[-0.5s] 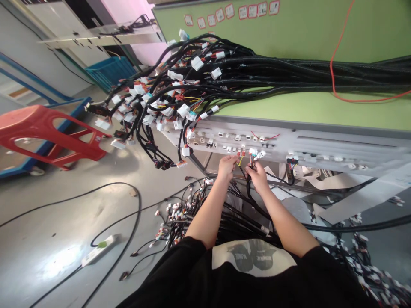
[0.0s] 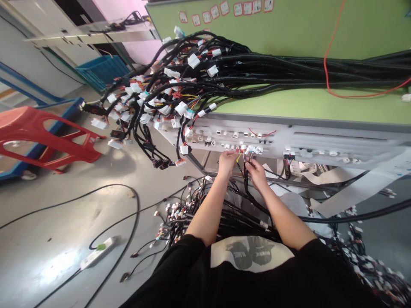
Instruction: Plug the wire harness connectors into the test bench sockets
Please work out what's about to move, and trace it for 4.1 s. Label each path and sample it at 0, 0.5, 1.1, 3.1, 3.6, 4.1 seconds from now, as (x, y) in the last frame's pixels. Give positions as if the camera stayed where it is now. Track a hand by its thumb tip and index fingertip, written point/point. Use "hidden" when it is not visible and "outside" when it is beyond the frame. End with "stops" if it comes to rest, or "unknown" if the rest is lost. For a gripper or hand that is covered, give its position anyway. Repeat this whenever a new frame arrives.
black wire harness with white connectors: (246, 181) (247, 181) (242, 181) (228, 171) stops
left hand: (238, 155)/(236, 155) (244, 154)/(243, 154) (232, 150)/(232, 153) (222, 139)/(214, 138) (219, 140)/(215, 138) (220, 138)/(218, 137)
right hand: (246, 164)/(245, 160) (247, 164)/(249, 163) (245, 164)/(246, 160) (227, 172)/(225, 169) (227, 172)/(225, 167) (228, 171)/(225, 164)

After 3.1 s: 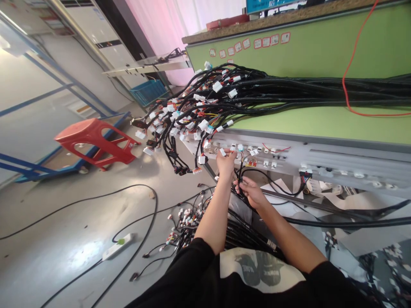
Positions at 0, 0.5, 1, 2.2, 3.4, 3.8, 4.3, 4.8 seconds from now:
left hand: (236, 152)/(230, 150) (234, 152)/(230, 150) (235, 151)/(233, 150) (237, 153)/(236, 151) (238, 152)/(234, 152) (238, 151)/(237, 152) (248, 153)/(244, 145) (253, 154)/(254, 155)
right hand: (239, 184)/(237, 181) (239, 184)/(237, 179) (240, 183)/(237, 175) (242, 183)/(239, 176) (242, 182)/(240, 175) (242, 182)/(240, 175) (243, 183)/(240, 176) (248, 177)/(249, 169)

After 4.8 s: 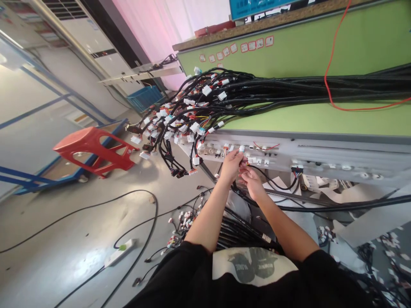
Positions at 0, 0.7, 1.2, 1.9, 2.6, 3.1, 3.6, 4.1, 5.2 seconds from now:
black wire harness with white connectors: (239, 185) (244, 186) (250, 197) (240, 187) (239, 187) (241, 191) (239, 193) (232, 193) (236, 199)
left hand: (244, 152)/(245, 154) (251, 150)/(251, 157) (257, 163)/(257, 156) (237, 148)/(241, 154) (241, 148)/(244, 154) (223, 182)/(222, 183) (217, 177)/(218, 175) (213, 190)/(209, 186) (214, 196)/(212, 192)
right hand: (241, 175)/(242, 167) (245, 173)/(246, 169) (250, 173)/(249, 168) (249, 173)/(250, 170) (249, 174)/(249, 170) (245, 180)/(244, 177) (246, 181)/(246, 178) (214, 191)/(209, 190) (215, 185)/(216, 178)

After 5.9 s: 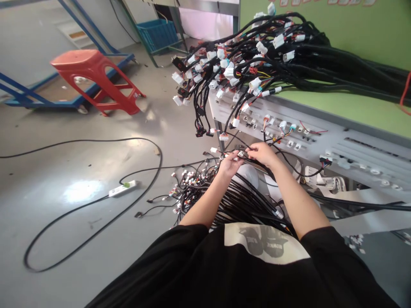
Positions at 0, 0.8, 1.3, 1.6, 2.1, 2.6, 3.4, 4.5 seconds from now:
black wire harness with white connectors: (263, 169) (269, 159) (266, 151) (262, 147) (260, 144) (260, 143) (258, 155) (260, 160)
left hand: (238, 154)/(238, 154) (240, 137)/(243, 140) (247, 124)/(246, 126) (240, 114)/(238, 118) (237, 113)/(238, 117) (240, 112)/(238, 113) (244, 127)/(242, 129) (245, 112)/(245, 114)
right hand: (248, 154)/(247, 154) (251, 151)/(247, 147) (244, 144)/(238, 139) (240, 135)/(235, 131) (240, 133)/(235, 130) (232, 145)/(236, 146) (261, 139)/(258, 141) (267, 175)/(267, 173)

